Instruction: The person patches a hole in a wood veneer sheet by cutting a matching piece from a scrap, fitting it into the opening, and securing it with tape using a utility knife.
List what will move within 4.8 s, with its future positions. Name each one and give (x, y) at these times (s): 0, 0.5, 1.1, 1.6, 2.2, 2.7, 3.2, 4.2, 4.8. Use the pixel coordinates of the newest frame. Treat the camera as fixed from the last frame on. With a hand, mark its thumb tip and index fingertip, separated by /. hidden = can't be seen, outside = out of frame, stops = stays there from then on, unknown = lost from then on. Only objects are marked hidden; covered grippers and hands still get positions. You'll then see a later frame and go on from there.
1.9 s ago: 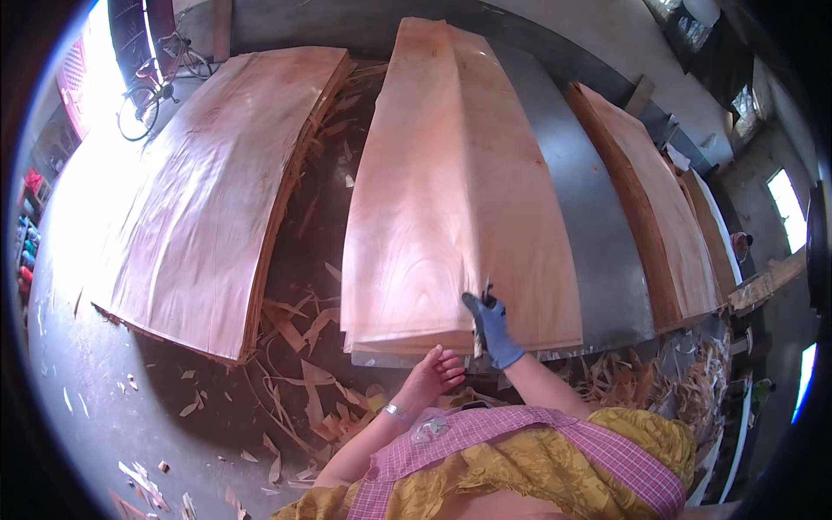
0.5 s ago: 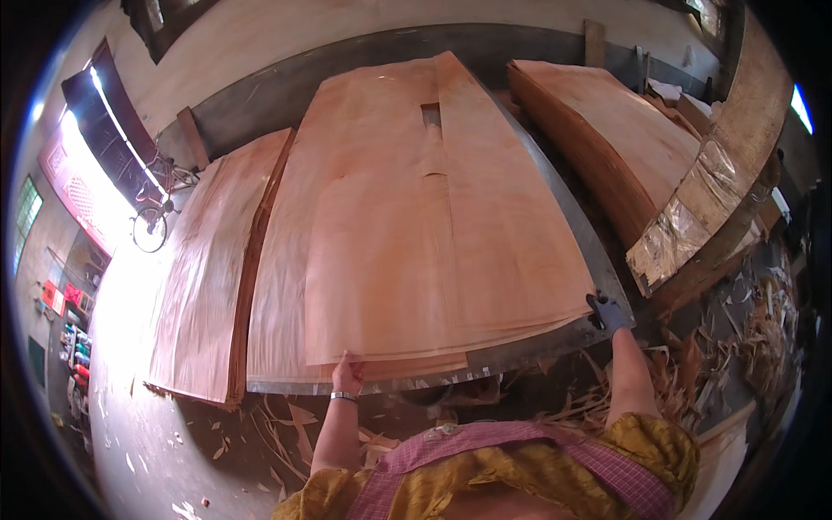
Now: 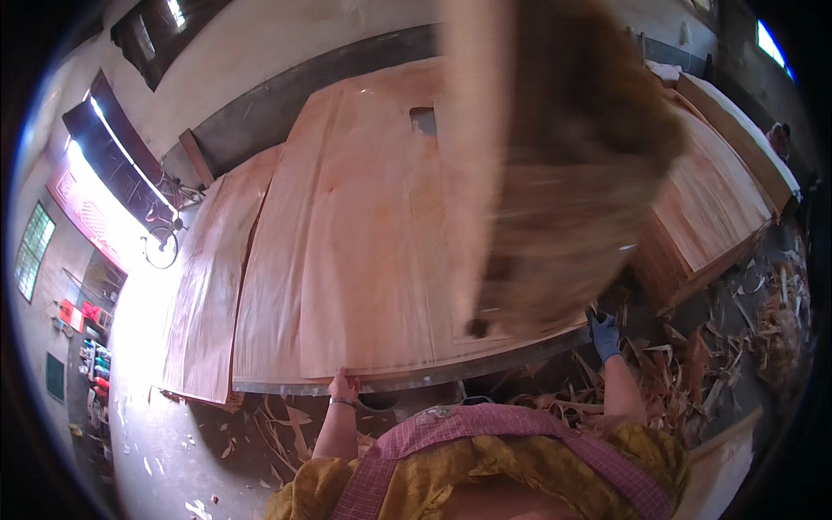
large veneer sheet with a hole: (410, 234) (476, 224) (480, 224) (470, 228) (514, 221) stops
utility knife: (595, 315) (603, 323) (603, 366) (593, 341) (532, 398) outside outside (764, 353) (706, 159)
rectangular scrap veneer sheet: hidden hidden hidden hidden (650, 491) (650, 491) (677, 485) (723, 277) (608, 148)
thin bamboo stick: hidden hidden (546, 243) hidden hidden hidden hidden (366, 223) (366, 223)
left hand: (341, 363)/(345, 370) (463, 349)/(455, 333) (464, 352)/(457, 336) (470, 339)/(458, 327) (423, 319)/(408, 302) (546, 310)/(550, 286) (672, 422)/(667, 417) (693, 198)/(692, 201) (551, 115)/(550, 117)
right hand: (590, 312)/(599, 322) (600, 323)/(602, 330) (601, 363)/(604, 366) (589, 344)/(588, 342) (532, 409)/(530, 407) outside outside (761, 354)/(764, 348) (706, 162)/(704, 153)

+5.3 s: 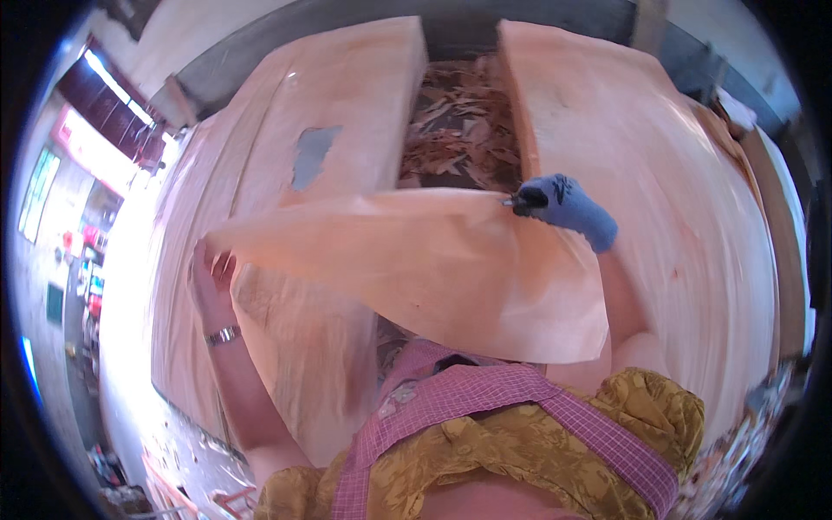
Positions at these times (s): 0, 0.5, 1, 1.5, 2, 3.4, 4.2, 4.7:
utility knife: (521, 201) (365, 51) (322, 14) (364, 55) (369, 111) (330, 198) (350, 92) (285, 230)
rectangular scrap veneer sheet: (429, 266) (333, 156) (285, 138) (318, 176) (336, 181) (371, 184) stops
left hand: (201, 239)/(208, 238) (206, 169)/(206, 177) (227, 170)/(227, 172) (318, 172)/(323, 173) (333, 173)/(341, 176) (294, 237)/(283, 241) (308, 208)/(292, 215) (302, 204)/(285, 214)
right hand: (522, 210)/(525, 201) (367, 58)/(364, 55) (325, 14)/(316, 12) (369, 54)/(357, 51) (371, 110)/(359, 112) (337, 188)/(331, 191) (350, 93)/(349, 98) (285, 223)/(282, 227)

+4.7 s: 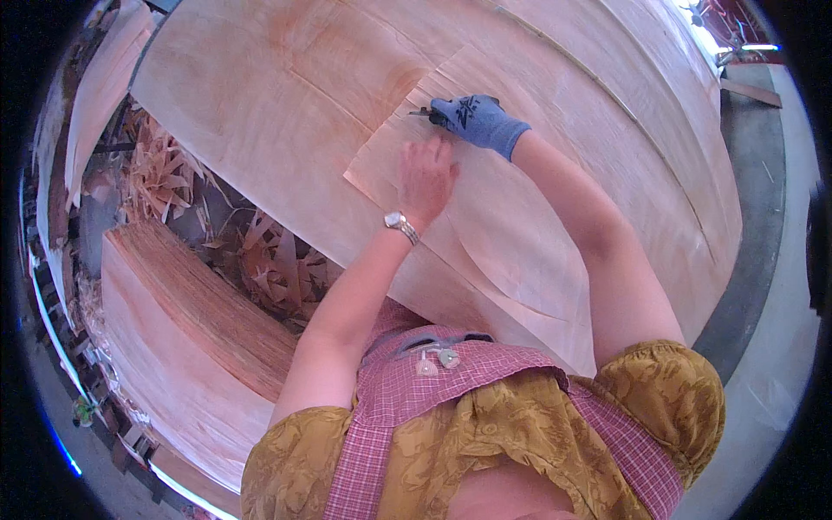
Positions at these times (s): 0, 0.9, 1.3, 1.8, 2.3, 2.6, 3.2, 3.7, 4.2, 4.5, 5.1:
utility knife: (430, 113) (589, 243) (557, 333) (596, 351) (513, 415) (559, 276) (556, 272) (592, 256) (414, 59) hidden hidden
rectangular scrap veneer sheet: (501, 227) (501, 227) (501, 227) (542, 260) (442, 314) (442, 276) (354, 213) (308, 220) hidden hidden hidden
leaf-shaped veneer patch: hidden hidden (528, 235) (515, 230) (550, 260) (550, 246) (517, 222) stops
left hand: (455, 165)/(447, 129) (557, 246)/(582, 212) (550, 245)/(578, 211) (551, 244)/(554, 214) (548, 239)/(567, 209) (541, 237)/(557, 204) (367, 258)/(380, 237) (227, 253)/(238, 249) unknown
right hand: (443, 120)/(442, 111) (588, 264)/(593, 257) (555, 346)/(562, 337) (592, 351)/(602, 345) (506, 417)/(514, 409) (557, 279)/(563, 279) (555, 273)/(564, 272) (581, 248)/(582, 257) (401, 51)/(404, 73) unknown

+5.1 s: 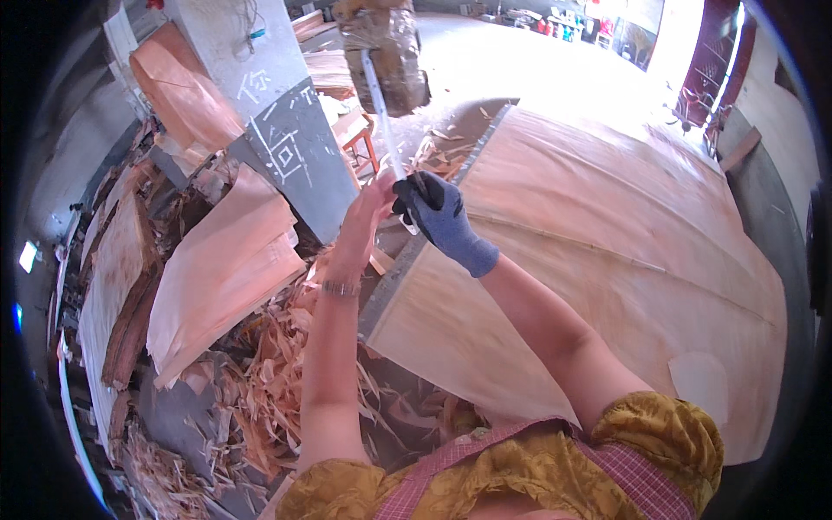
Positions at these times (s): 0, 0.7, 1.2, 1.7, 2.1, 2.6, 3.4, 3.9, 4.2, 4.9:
utility knife: (416, 188) (654, 359) (665, 407) (663, 406) (727, 376) (719, 380) (719, 433) (713, 440) (724, 442) (705, 441)
white tape strip: (402, 188) (622, 375) (660, 382) (668, 378) (670, 363) stops
white tape strip: hidden hidden hidden hidden (723, 364) (715, 379) (719, 419) (719, 422) (726, 416) (728, 416)
left hand: (376, 185)/(392, 183) (642, 341)/(633, 348) (664, 350)/(658, 346) (652, 388)/(665, 373) (679, 383)/(689, 373) (707, 373)/(715, 364) (713, 391)/(718, 385) (707, 435)/(719, 424) (717, 423)/(724, 415) (696, 437)/(705, 429)
right hand: (403, 185)/(402, 187) (640, 360)/(642, 341) (662, 403)/(654, 405) (660, 407)/(658, 408) (721, 378)/(718, 380) (715, 378)/(710, 381) (716, 429)/(713, 430) (712, 441)/(711, 443) (721, 440)/(717, 443) (702, 440)/(701, 445)

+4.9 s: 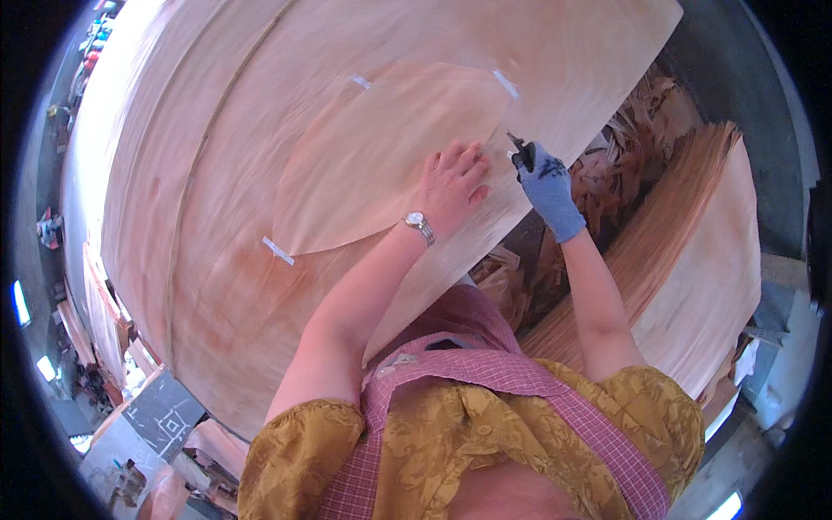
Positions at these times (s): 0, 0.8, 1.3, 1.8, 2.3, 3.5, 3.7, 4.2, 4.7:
large veneer sheet with a hole: (299, 266) (299, 266) (276, 274) (258, 305) (266, 294) (285, 314) (287, 310) (283, 302) (283, 302)
utility knife: (521, 149) (491, 329) (388, 396) (275, 406) (285, 394) (280, 409) (287, 409) (247, 418) (137, 471)
left hand: (477, 190)/(482, 159) (306, 285)/(292, 262) (238, 382)/(220, 374) (236, 381)/(218, 369) (218, 370)/(199, 360) (239, 388)/(216, 378) (243, 393)/(222, 382) (163, 454)/(163, 441) (144, 460)/(145, 456)
right hand: (511, 160)/(521, 161) (470, 328)/(494, 319) (379, 397)/(388, 397) (280, 409)/(277, 400) (289, 396)/(285, 385) (284, 411)/(278, 399) (290, 410)/(283, 399) (249, 420)/(244, 416) (142, 471)/(140, 467)

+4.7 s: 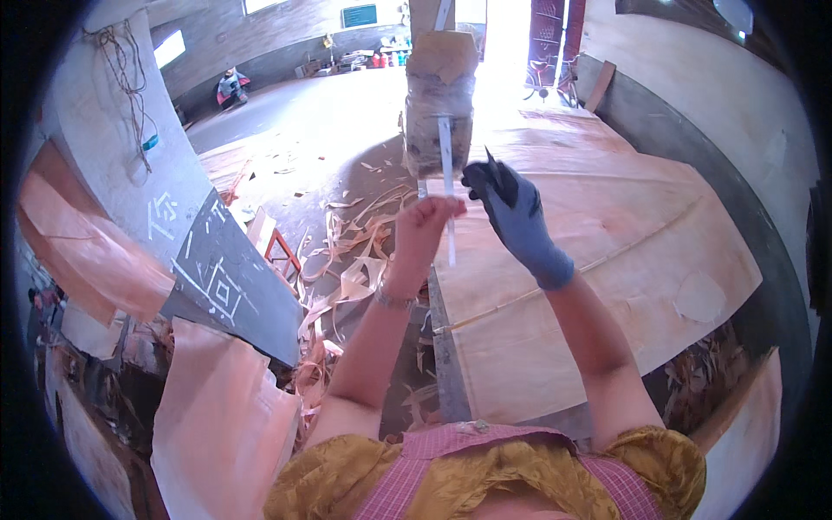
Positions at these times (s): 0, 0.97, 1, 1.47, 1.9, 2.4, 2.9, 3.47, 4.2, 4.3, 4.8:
utility knife: (497, 173) (552, 306) (574, 309) (642, 352) (650, 350) (639, 354) (637, 362) (655, 380) (597, 460) (584, 468) (585, 469)
long white tape strip: (450, 214) (527, 279) (540, 352) (627, 349) (629, 325) (624, 326) (626, 323) (644, 344) stops
left hand: (451, 203)/(459, 209) (517, 234)/(540, 240) (530, 237)/(554, 245) (626, 331)/(617, 335) (617, 299)/(611, 299) (616, 302)/(612, 298) (633, 369)/(645, 350) (645, 325)/(650, 302) (688, 333)/(687, 316) (692, 334)/(688, 319) (700, 337)/(689, 320)
right hand: (476, 186)/(476, 185) (540, 304)/(544, 294) (554, 309)/(558, 298) (632, 354)/(627, 349) (642, 349)/(640, 355) (631, 352)/(632, 361) (637, 365)/(638, 367) (654, 377)/(650, 376) (599, 453)/(595, 453) (587, 461)/(584, 461) (590, 467)/(588, 465)

